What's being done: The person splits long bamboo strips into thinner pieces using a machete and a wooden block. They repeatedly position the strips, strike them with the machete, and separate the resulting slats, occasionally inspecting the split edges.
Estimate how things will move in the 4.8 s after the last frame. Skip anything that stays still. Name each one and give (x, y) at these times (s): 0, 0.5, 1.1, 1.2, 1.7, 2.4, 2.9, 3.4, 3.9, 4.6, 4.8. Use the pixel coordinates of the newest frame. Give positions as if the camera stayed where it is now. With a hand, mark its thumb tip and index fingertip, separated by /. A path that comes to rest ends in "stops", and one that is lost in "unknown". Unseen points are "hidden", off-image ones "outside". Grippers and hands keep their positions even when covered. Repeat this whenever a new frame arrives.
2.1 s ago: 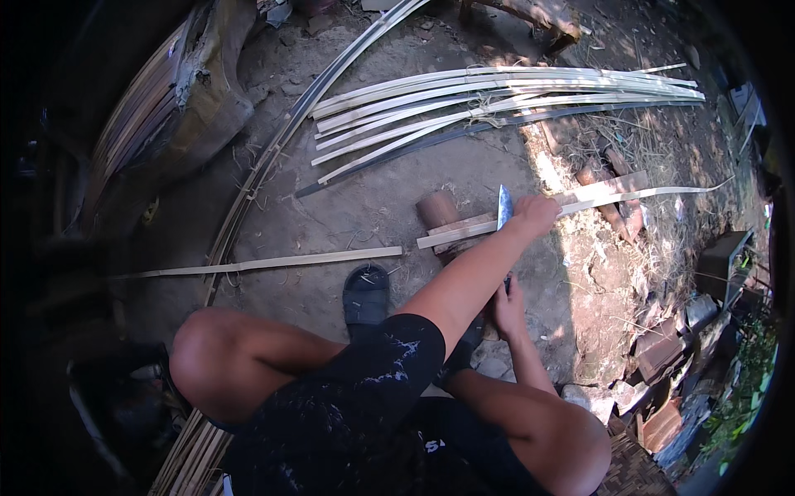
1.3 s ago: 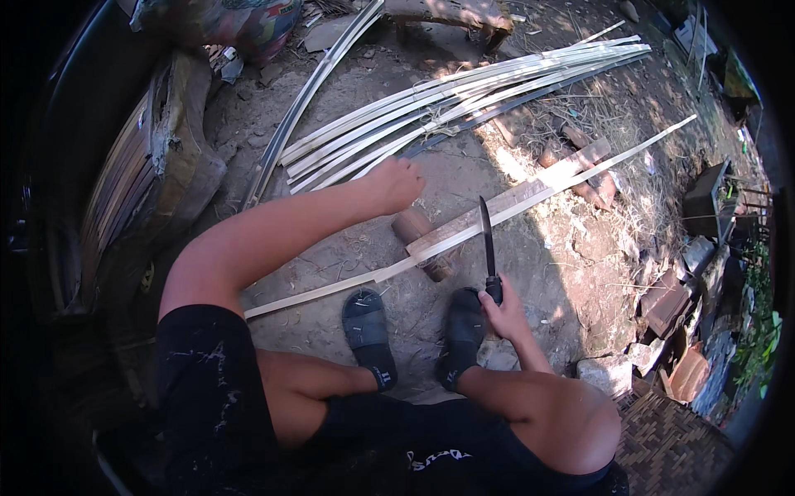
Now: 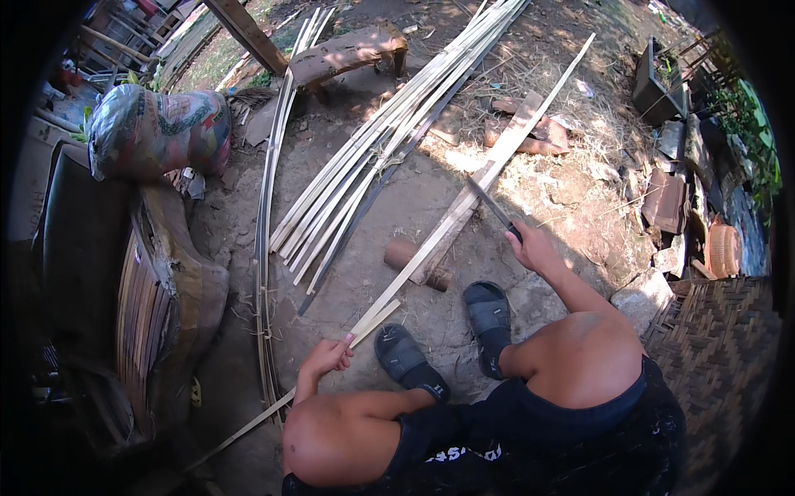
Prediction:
machete: (496, 210) (451, 257) (552, 192) (523, 191) (501, 196) (472, 237) (473, 234) (492, 214) (486, 221) (503, 203) (449, 262)
long bamboo strip: (453, 215) (445, 239) (425, 257) (425, 257) (423, 253) (419, 266) (417, 268) (398, 280) (399, 284) (382, 304) (387, 302)
left hand: (349, 337)/(351, 356) (368, 314)/(370, 329) (350, 337)/(351, 346) (355, 338)/(354, 346) (370, 320)/(375, 336) (364, 335)/(361, 350) (343, 351)/(339, 366) (350, 334)/(346, 349) (357, 332)/(358, 347) (336, 348)/(338, 359) (370, 318)/(369, 333)
right hand: (507, 236)/(513, 222) (479, 278)/(479, 264) (546, 215)/(550, 213) (532, 216)/(536, 213) (514, 223)/(519, 213) (485, 272)/(487, 256) (496, 258)/(501, 246) (506, 244)/(510, 228) (503, 245)/(507, 235) (512, 230)/(515, 221) (483, 274)/(483, 260)

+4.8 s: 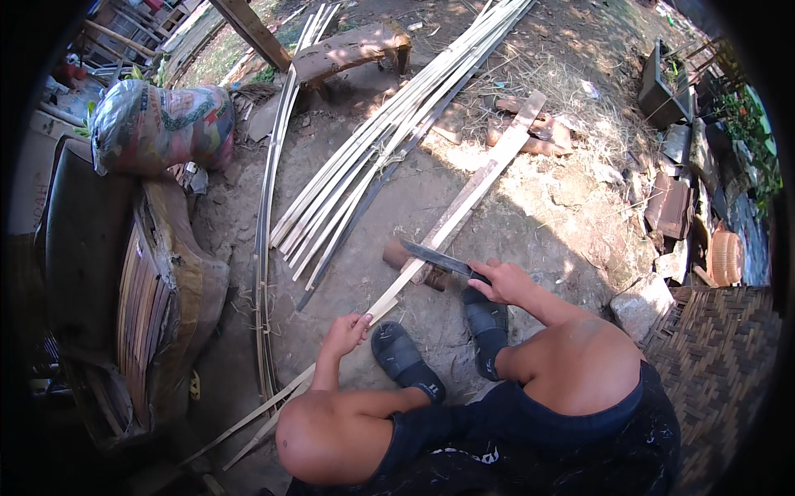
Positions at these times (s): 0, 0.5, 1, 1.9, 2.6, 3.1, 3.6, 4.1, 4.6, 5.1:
machete: (445, 262) (489, 217) (469, 233) (453, 238) (499, 205) (470, 235) (462, 242) (512, 196) (473, 218) (492, 219)
long bamboo strip: (383, 301) (362, 322) (360, 324) (346, 332) (359, 330) (357, 329) (364, 321) (359, 325) (364, 330) (363, 335)
left hand: (366, 317)/(366, 331) (357, 326)/(357, 339) (357, 328)/(357, 337) (349, 321)/(350, 339) (349, 323)/(353, 349) (351, 322)/(352, 351) (376, 307)/(374, 314) (377, 301)/(375, 312) (381, 306)/(385, 326) (379, 309)/(382, 332)
right hand: (479, 274)/(479, 259) (502, 248)/(505, 233) (493, 256)/(493, 240) (477, 264)/(480, 248) (510, 230)/(514, 219) (493, 258)/(495, 243) (483, 269)/(487, 252) (521, 223)/(527, 217) (489, 246)/(494, 237) (501, 253)/(504, 240)

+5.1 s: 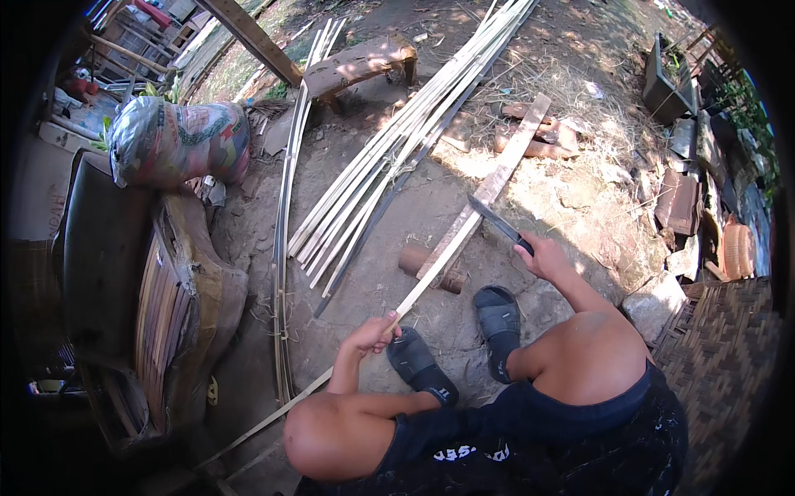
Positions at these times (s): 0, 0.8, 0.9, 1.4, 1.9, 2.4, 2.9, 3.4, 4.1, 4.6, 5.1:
machete: (501, 224) (525, 225) (521, 224) (519, 233) (510, 224) (501, 225) (498, 226) (454, 270) (443, 283) (455, 244) (431, 310)
long bamboo strip: (375, 337) (261, 387) (277, 402) (276, 364) stops
long bamboo strip: (406, 172) (406, 172) (406, 172) (406, 172) (408, 163) (378, 125) (423, 106) (452, 62) (517, 173) (511, 174) (511, 175)
left hand: (392, 314)/(396, 337) (355, 307)/(347, 312) (354, 325)/(347, 331) (309, 371)/(299, 362) (342, 295)/(333, 290) (289, 298)/(281, 290) (282, 278)/(289, 290) (354, 206)/(355, 216) (505, 200)/(490, 191) (495, 191)/(491, 190) (496, 190)/(490, 194)
right hand: (511, 257)/(513, 244) (524, 231)/(524, 229) (523, 234)/(522, 230) (519, 236)/(519, 232) (521, 247)/(523, 238) (513, 250)/(517, 239) (508, 254)/(512, 241) (483, 300)/(484, 281) (486, 312)/(478, 314) (493, 279)/(492, 284) (477, 312)/(476, 318)

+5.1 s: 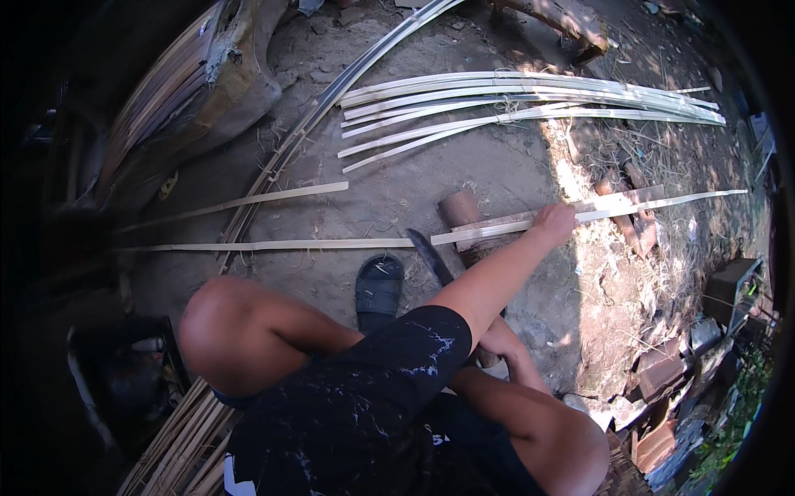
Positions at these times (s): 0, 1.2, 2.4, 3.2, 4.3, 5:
machete: (437, 267) (557, 279) (541, 248) (531, 244) (569, 247) (493, 248)
long bamboo strip: (584, 216) (589, 242) (530, 236) (515, 229) (466, 253) (445, 225)
left hand: (574, 222)/(566, 218) (450, 272)/(438, 269) (323, 251)/(307, 268) (337, 249)/(324, 264) (321, 253)/(309, 262) (372, 238)/(360, 246)
right hand: (474, 306)/(468, 308) (552, 327)/(566, 305) (535, 280)/(543, 271) (528, 282)/(535, 274) (560, 273)/(568, 267) (508, 285)/(519, 273)

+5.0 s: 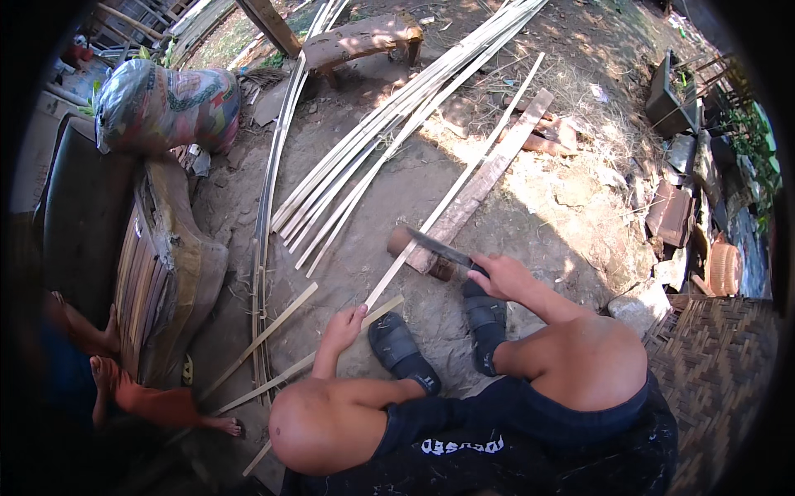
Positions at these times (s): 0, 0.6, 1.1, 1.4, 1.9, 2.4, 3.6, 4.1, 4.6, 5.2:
machete: (446, 252) (461, 241) (459, 243) (456, 251) (492, 218) (500, 214) (501, 211) (498, 207) (521, 221) (526, 217)
long bamboo strip: (397, 264) (414, 266) (399, 277) (396, 283) (373, 305) (349, 317) (343, 325) (332, 309) (278, 372) (276, 359)
left hand: (359, 312)/(358, 324) (373, 308)/(368, 321) (361, 314)/(358, 327) (354, 318)/(353, 331) (332, 342)/(327, 352) (361, 310)/(359, 317) (339, 332)/(337, 338) (322, 322)/(324, 327) (330, 328)/(327, 332) (278, 348)/(281, 377)
right hand: (478, 268)/(480, 253) (484, 270)/(487, 254) (492, 259)/(496, 246) (491, 260)/(495, 246) (500, 254)/(505, 241) (509, 243)/(514, 232) (507, 249)/(510, 237) (510, 235)/(515, 225) (519, 227)/(521, 218) (522, 228)/(523, 220)

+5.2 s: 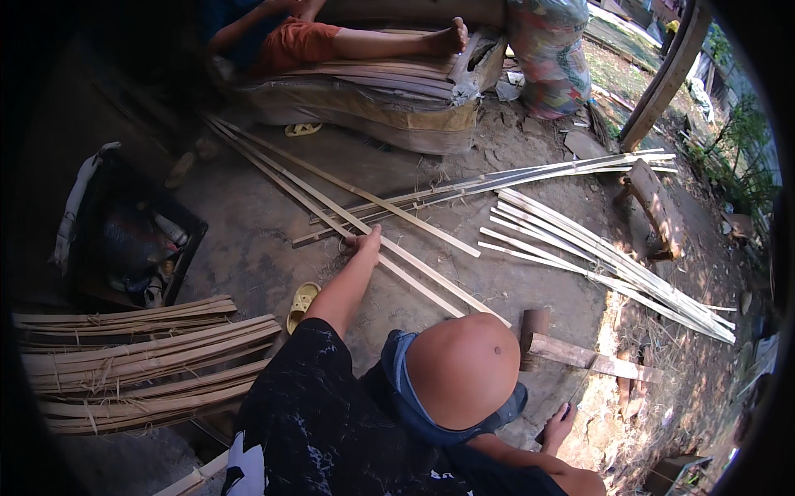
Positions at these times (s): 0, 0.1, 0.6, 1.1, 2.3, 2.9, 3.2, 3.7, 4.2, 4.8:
long bamboo strip: (354, 188) (354, 188) (356, 207) (357, 230) (381, 239) (388, 236) (423, 237) (492, 198) (642, 231) (726, 188)
long bamboo strip: (366, 229) (372, 230) (360, 217) (357, 241) (376, 249) (380, 253) (421, 248) (489, 210) (654, 258) (712, 198)
long bamboo strip: (352, 237) (362, 233) (356, 219) (356, 246) (378, 253) (382, 253) (421, 248) (491, 209) (648, 256) (723, 229)
left hand: (381, 229)/(347, 238) (399, 223)/(359, 236) (401, 225)/(390, 230) (414, 268)/(416, 274) (439, 278)/(437, 278) (472, 301)/(472, 311) (461, 285)/(445, 256) (451, 193)/(448, 180) unknown
right hand: (565, 405)/(567, 404) (567, 407)/(568, 405) (558, 408)/(569, 405) (594, 312)/(602, 286) (541, 353)/(534, 348) (509, 346)/(512, 330) (545, 319)/(567, 321) (693, 325)/(715, 316) (578, 237)/(628, 186) unknown

